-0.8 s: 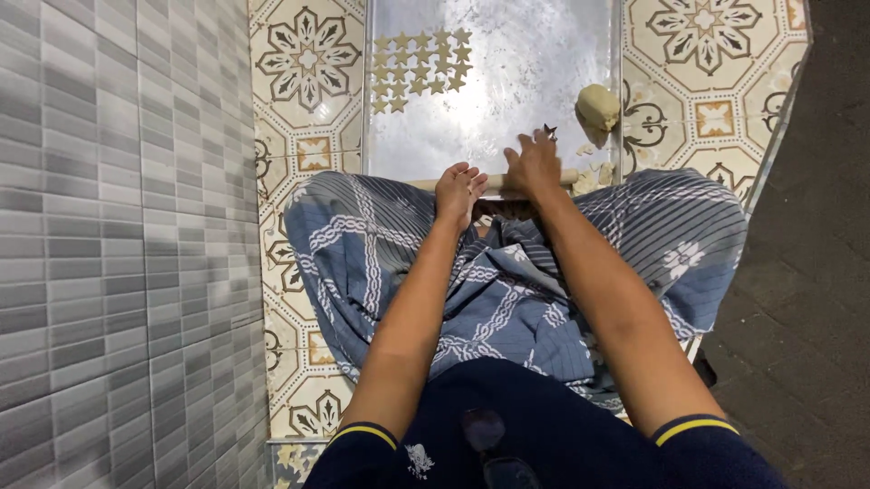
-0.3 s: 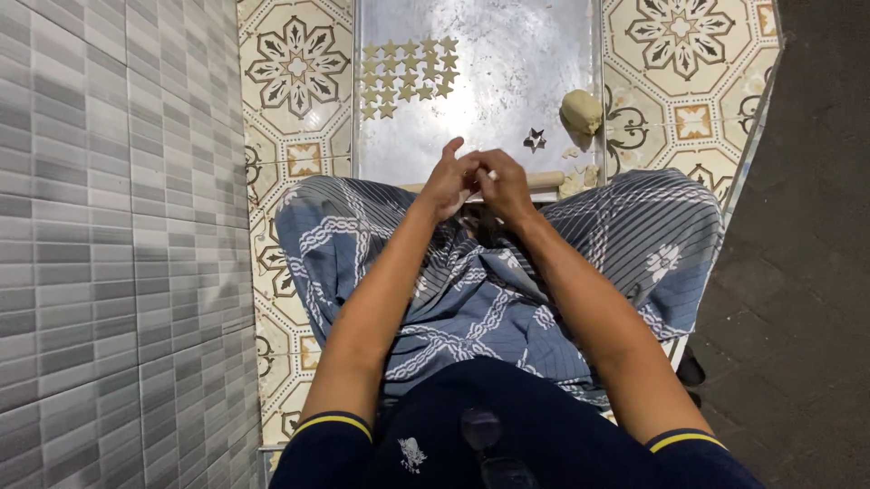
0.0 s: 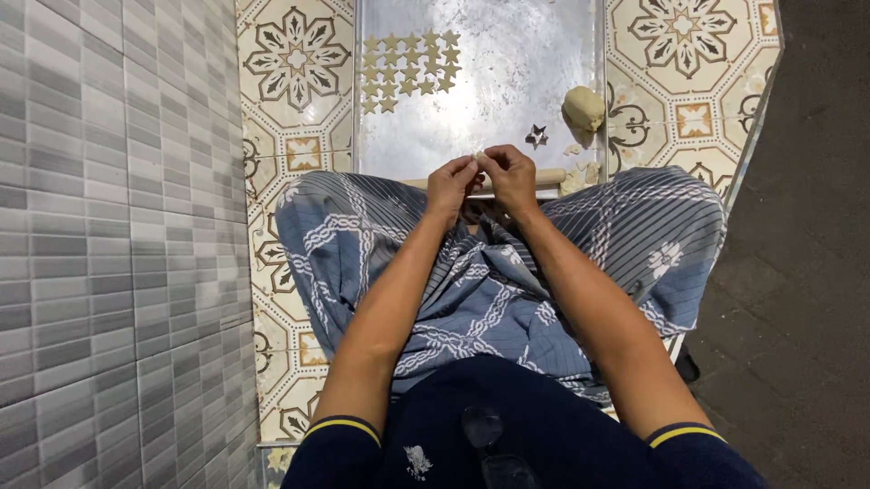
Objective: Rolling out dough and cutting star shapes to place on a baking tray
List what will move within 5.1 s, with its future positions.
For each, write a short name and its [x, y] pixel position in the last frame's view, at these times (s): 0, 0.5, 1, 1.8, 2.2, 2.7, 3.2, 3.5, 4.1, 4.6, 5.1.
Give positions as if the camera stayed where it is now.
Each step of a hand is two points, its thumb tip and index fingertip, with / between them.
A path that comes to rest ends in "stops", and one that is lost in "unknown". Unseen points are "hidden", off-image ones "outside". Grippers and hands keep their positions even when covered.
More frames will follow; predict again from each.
small piece of dough: [477, 159] [473, 163] [477, 159] [476, 164] [476, 165] [473, 176] [474, 159] [477, 163] [471, 169] [476, 164] [467, 172]
right hand: [481, 159]/[486, 153] [472, 173]/[472, 161] [473, 164]/[479, 157] [475, 165]/[478, 160] [473, 170]/[476, 154] [470, 181]/[476, 169] [473, 168]/[475, 162] [471, 172]/[480, 161] [474, 175]/[475, 166] [477, 163]/[478, 163] [511, 146]/[517, 128]

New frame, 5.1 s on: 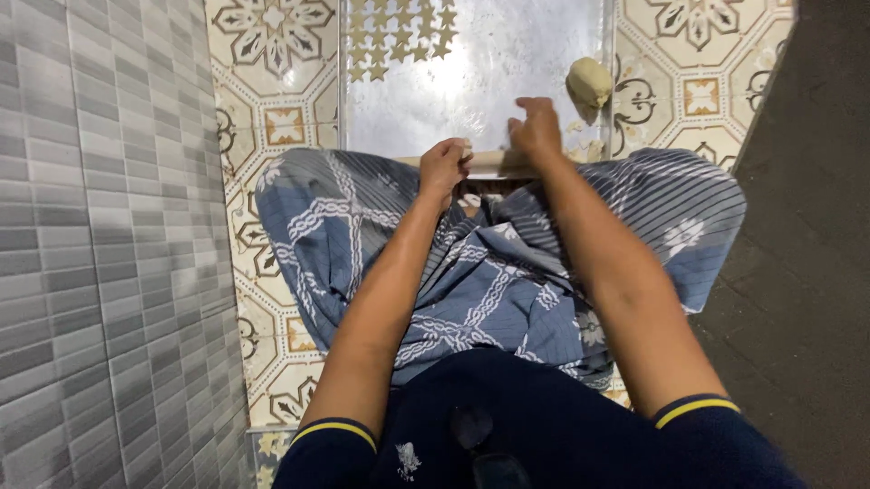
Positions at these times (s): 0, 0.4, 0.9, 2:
metal star cookie cutter: [537, 115] [535, 117] [539, 116] [491, 165]
right hand: [512, 121]/[518, 101] [534, 123]/[538, 121] [539, 125]/[544, 117] [510, 154]/[512, 156]

